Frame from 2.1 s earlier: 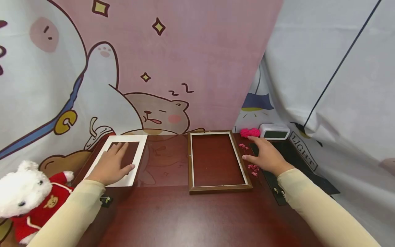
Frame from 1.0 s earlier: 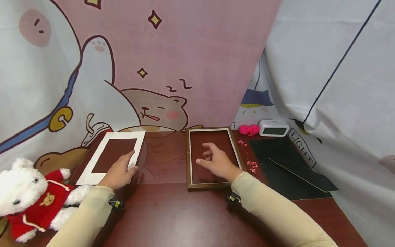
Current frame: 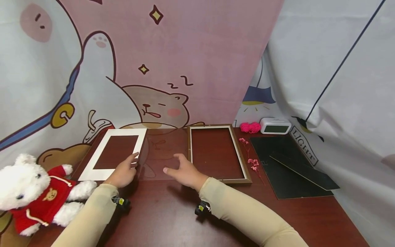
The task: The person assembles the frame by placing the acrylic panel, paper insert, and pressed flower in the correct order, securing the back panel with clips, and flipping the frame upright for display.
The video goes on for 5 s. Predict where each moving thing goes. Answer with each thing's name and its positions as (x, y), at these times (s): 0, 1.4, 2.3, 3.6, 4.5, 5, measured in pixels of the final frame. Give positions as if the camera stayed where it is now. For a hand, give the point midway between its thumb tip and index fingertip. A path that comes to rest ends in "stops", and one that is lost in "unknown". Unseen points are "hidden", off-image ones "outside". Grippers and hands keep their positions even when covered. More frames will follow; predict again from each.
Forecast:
clear acrylic panel: (164, 153) (162, 152) (163, 150) (184, 154) (212, 152) (215, 152)
left hand: (140, 161) (142, 156) (137, 155) (162, 156) (191, 156) (196, 155)
right hand: (173, 162) (174, 163) (184, 154) (213, 154) (240, 154) (244, 155)

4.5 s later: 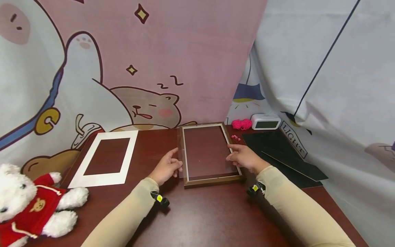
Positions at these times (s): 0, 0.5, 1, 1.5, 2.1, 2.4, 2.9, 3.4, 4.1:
clear acrylic panel: (205, 151) (208, 150) (208, 150) (207, 152) (207, 152) (207, 152) (204, 153) (198, 155) (190, 156)
wooden picture frame: (208, 152) (208, 152) (208, 152) (208, 152) (208, 152) (207, 153) (205, 154) (198, 156) (190, 156)
left hand: (184, 156) (189, 155) (190, 155) (188, 156) (189, 157) (192, 159) (187, 158) (178, 160) (169, 161)
right hand: (232, 152) (236, 152) (236, 153) (236, 152) (236, 151) (236, 151) (234, 153) (229, 158) (220, 158)

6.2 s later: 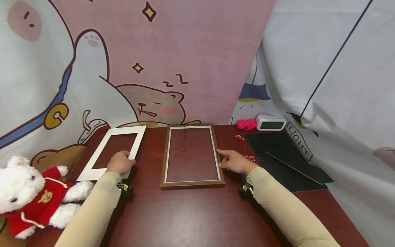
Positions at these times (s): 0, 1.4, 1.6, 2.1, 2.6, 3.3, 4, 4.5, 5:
white paper mat: (115, 151) (170, 149) (176, 150) (181, 150) (192, 147) (192, 150) (191, 150) (192, 152) (193, 154)
left hand: (134, 158) (184, 160) (191, 162) (190, 156) (170, 150) (173, 154) (173, 154) (172, 165) (174, 172)
right hand: (222, 158) (198, 147) (201, 146) (209, 146) (221, 142) (219, 146) (218, 148) (221, 154) (224, 158)

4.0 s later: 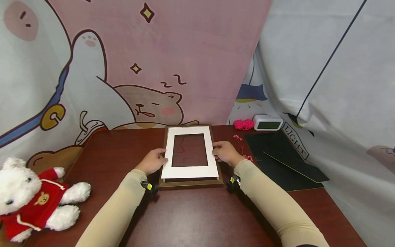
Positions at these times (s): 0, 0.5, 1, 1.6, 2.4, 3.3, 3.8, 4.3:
pink pressed flower sprig: (239, 140) (239, 140) (239, 140) (239, 140) (239, 140) (239, 140) (239, 139) (232, 135)
left hand: (171, 155) (171, 165) (172, 173) (172, 175) stops
right hand: (216, 148) (219, 154) (222, 158) (246, 149) (247, 150) (247, 150) (246, 150) (239, 145)

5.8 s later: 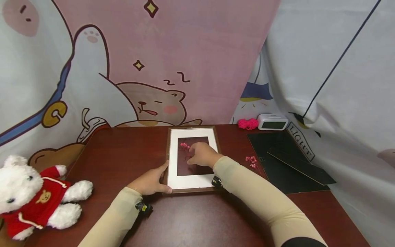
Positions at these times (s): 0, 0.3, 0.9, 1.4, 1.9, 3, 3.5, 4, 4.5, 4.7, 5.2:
pink pressed flower sprig: (252, 162) (252, 162) (252, 162) (252, 162) (252, 162) (252, 162) (252, 162) (251, 162) (254, 160) (252, 158) (235, 152)
right hand: (193, 158) (192, 159) (192, 161) (200, 160) (228, 154) (267, 174) (265, 172) (264, 172) (264, 171) (262, 169) (245, 161)

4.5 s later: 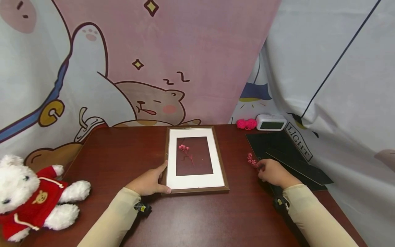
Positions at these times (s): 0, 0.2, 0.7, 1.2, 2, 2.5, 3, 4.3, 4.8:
pink pressed flower sprig: (252, 160) (251, 158) (234, 152) (215, 143) (203, 148) stops
right hand: (263, 172) (261, 169) (244, 161) (224, 153) (209, 155) (205, 157) (221, 149) (294, 162) (292, 164)

